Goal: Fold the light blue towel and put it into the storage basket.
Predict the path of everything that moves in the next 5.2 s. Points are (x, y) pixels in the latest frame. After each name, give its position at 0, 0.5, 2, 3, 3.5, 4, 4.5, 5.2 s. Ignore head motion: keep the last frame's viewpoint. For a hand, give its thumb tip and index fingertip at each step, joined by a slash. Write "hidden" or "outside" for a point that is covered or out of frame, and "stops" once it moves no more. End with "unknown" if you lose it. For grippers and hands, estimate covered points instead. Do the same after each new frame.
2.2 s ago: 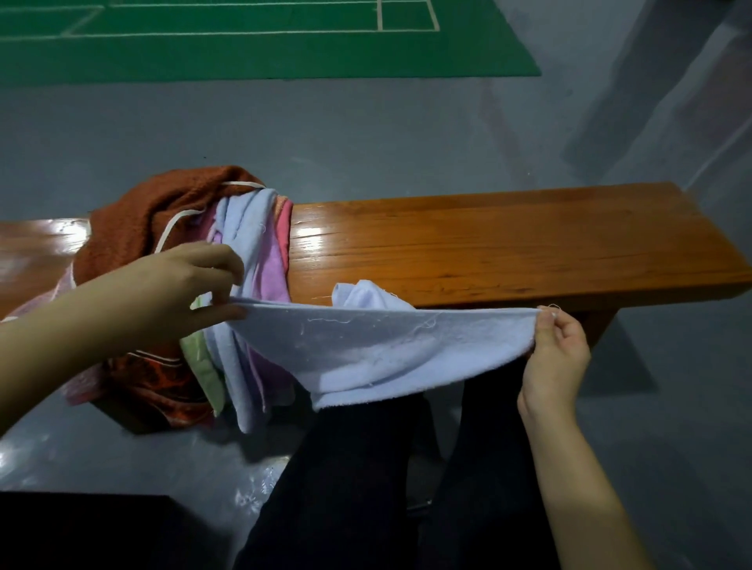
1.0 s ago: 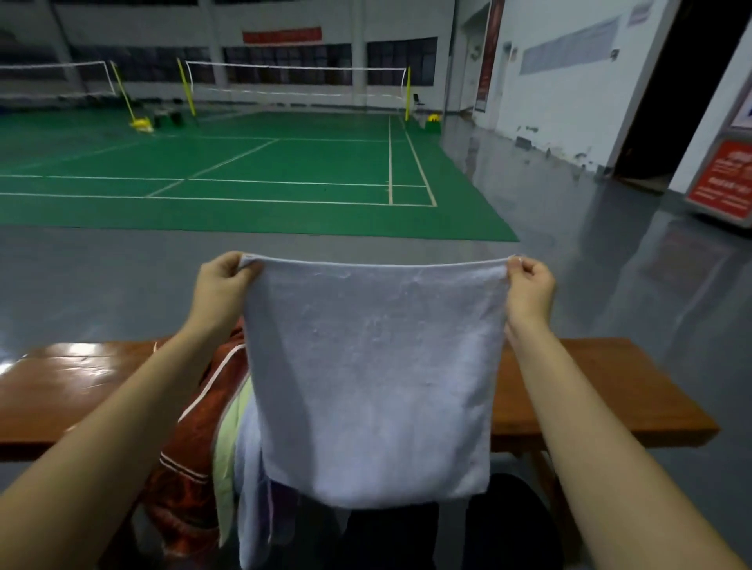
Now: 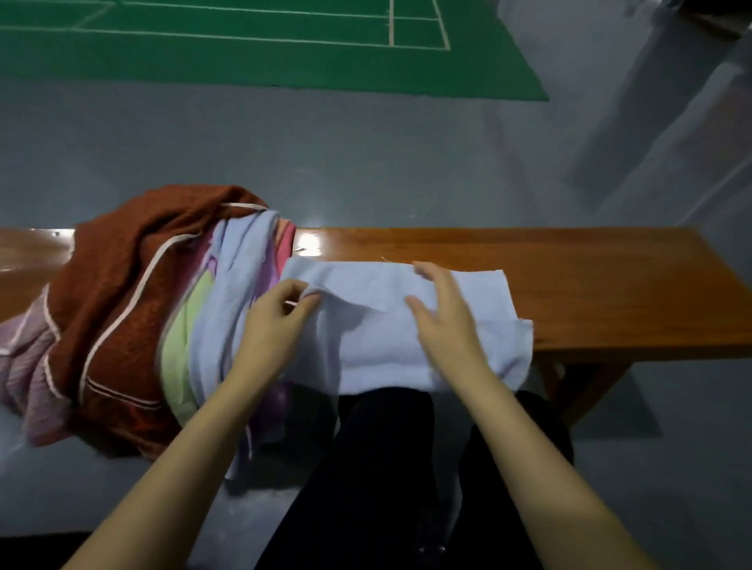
light blue towel: (394, 329) (401, 319) (412, 335) (486, 286) (432, 280) (398, 225) (375, 328) (368, 309)
left hand: (316, 293)/(318, 301) (290, 277)/(269, 279) (333, 328)/(358, 313) (394, 72)/(395, 83) outside/(337, 40) (305, 182)/(310, 207) (321, 290)/(327, 297) (325, 257)/(305, 262)
right hand: (413, 297)/(415, 266) (312, 295)/(327, 302) (397, 248)/(394, 252) (702, 55)/(692, 63) outside/(576, 32) (520, 170)/(518, 180) (436, 281)/(432, 289) (404, 260)/(421, 256)

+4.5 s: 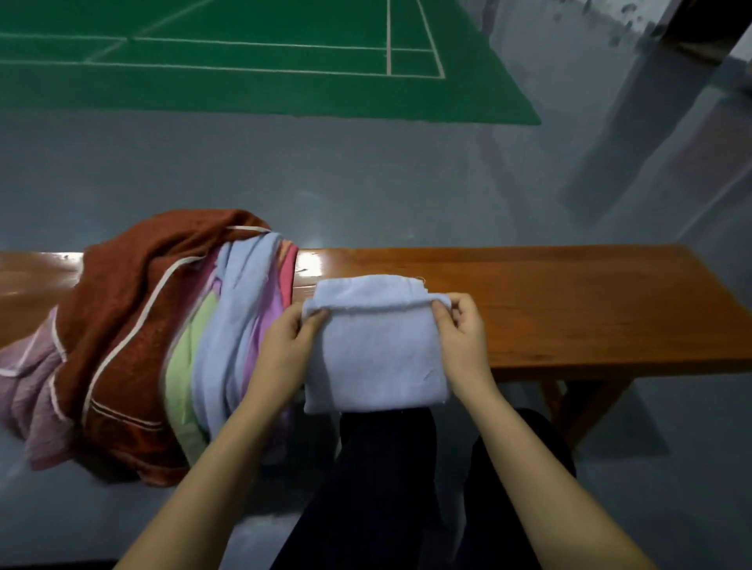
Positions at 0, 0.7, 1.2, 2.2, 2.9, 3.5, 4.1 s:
light blue towel: (376, 347) (367, 320) (371, 327) outside outside outside outside
left hand: (323, 309)/(329, 316) (327, 277)/(307, 282) (349, 304)/(338, 310) outside outside outside outside
right hand: (435, 300)/(431, 308) (404, 279)/(421, 275) (397, 308)/(395, 307) outside outside outside outside

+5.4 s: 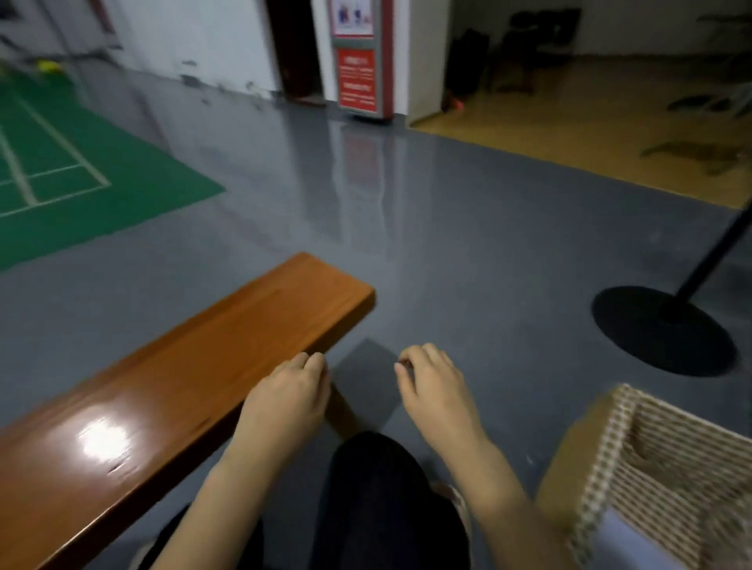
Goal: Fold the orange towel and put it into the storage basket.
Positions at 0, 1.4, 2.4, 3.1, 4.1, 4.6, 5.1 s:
left hand: (330, 364)/(325, 365) outside outside outside outside outside outside
right hand: (397, 358)/(400, 364) outside outside outside outside/(61, 558) outside (18, 559)/(21, 566)

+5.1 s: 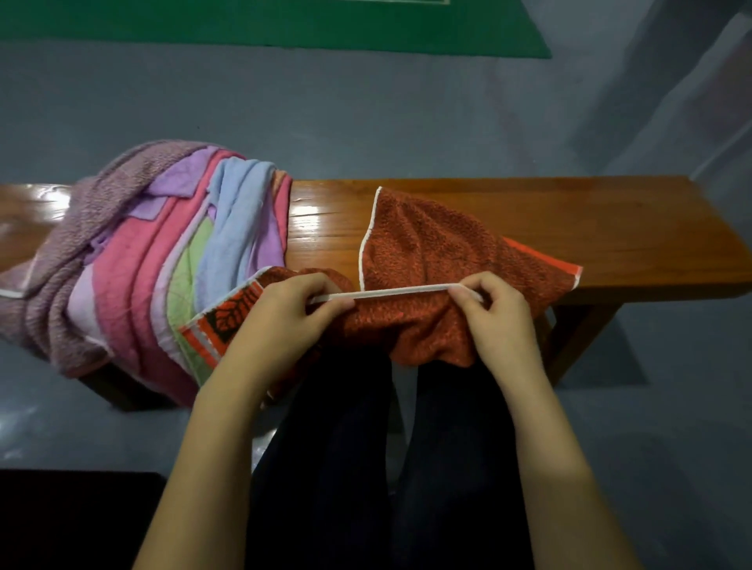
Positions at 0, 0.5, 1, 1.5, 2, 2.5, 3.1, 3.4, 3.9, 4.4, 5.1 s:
orange towel with leaf-patterned border: (399, 300) (396, 307) (404, 292) (394, 310) (398, 308) (391, 324) (374, 313) (391, 328) (389, 318) (396, 339) (412, 334)
left hand: (354, 297)/(343, 309) (353, 319)/(336, 323) (401, 283)/(400, 257) (273, 265)/(271, 270) (360, 290)/(360, 292) (392, 310)/(390, 312) (309, 263)/(317, 235) (385, 283)/(390, 267) (355, 266)/(343, 267) (415, 282)/(415, 253) (415, 277)/(405, 280)
right hand: (449, 287)/(450, 293) (408, 295)/(414, 306) (384, 293)/(387, 293) (441, 297)/(450, 304) (406, 316)/(419, 322) (394, 304)/(397, 309) (436, 273)/(435, 272) (394, 279)/(376, 257) (433, 264)/(419, 266) (436, 261)/(405, 260) (428, 269)/(408, 278)

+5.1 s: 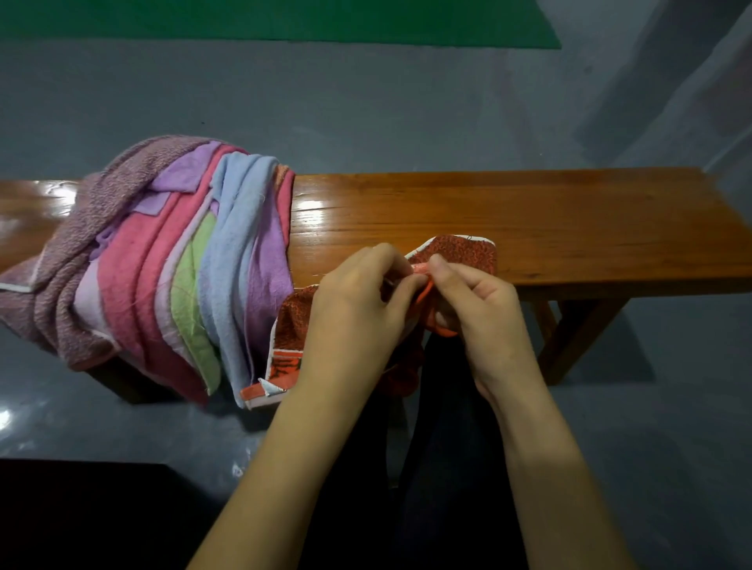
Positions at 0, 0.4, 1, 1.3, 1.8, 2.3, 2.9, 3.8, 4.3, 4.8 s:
orange towel with leaf-patterned border: (411, 329) (403, 332) (402, 326) (396, 329) (389, 323) (432, 126) (416, 226) (413, 267) (412, 258) (412, 255)
left hand: (415, 272)/(405, 275) (377, 316)/(349, 326) (356, 323)/(320, 310) (290, 276)/(288, 275) (266, 255)/(261, 254) outside outside (316, 266)/(318, 266) (319, 230)/(326, 237) (325, 229)/(308, 225)
right hand: (428, 264)/(408, 273) (506, 270)/(487, 275) (554, 288)/(531, 287) (557, 298)/(538, 298) (560, 274)/(544, 272) outside outside (547, 294)/(543, 290) (333, 252)/(340, 255) (340, 248)/(342, 246)

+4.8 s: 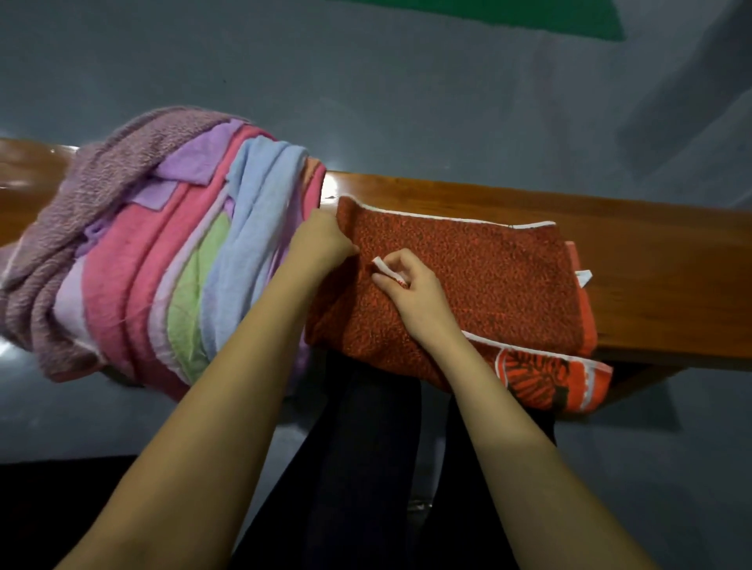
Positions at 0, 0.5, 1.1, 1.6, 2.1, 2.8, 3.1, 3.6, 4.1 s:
orange towel with leaf-patterned border: (458, 294) (507, 325) (564, 385) (491, 394) (590, 349) (608, 457) outside (429, 342) (429, 313)
left hand: (357, 247)/(337, 238) (399, 275)/(404, 286) (444, 359)/(452, 334) (356, 413)/(378, 393) (460, 285)/(433, 214) unknown
right hand: (374, 276)/(377, 275) (423, 318)/(430, 313) (457, 352)/(466, 335) (521, 318)/(508, 322) outside outside unknown

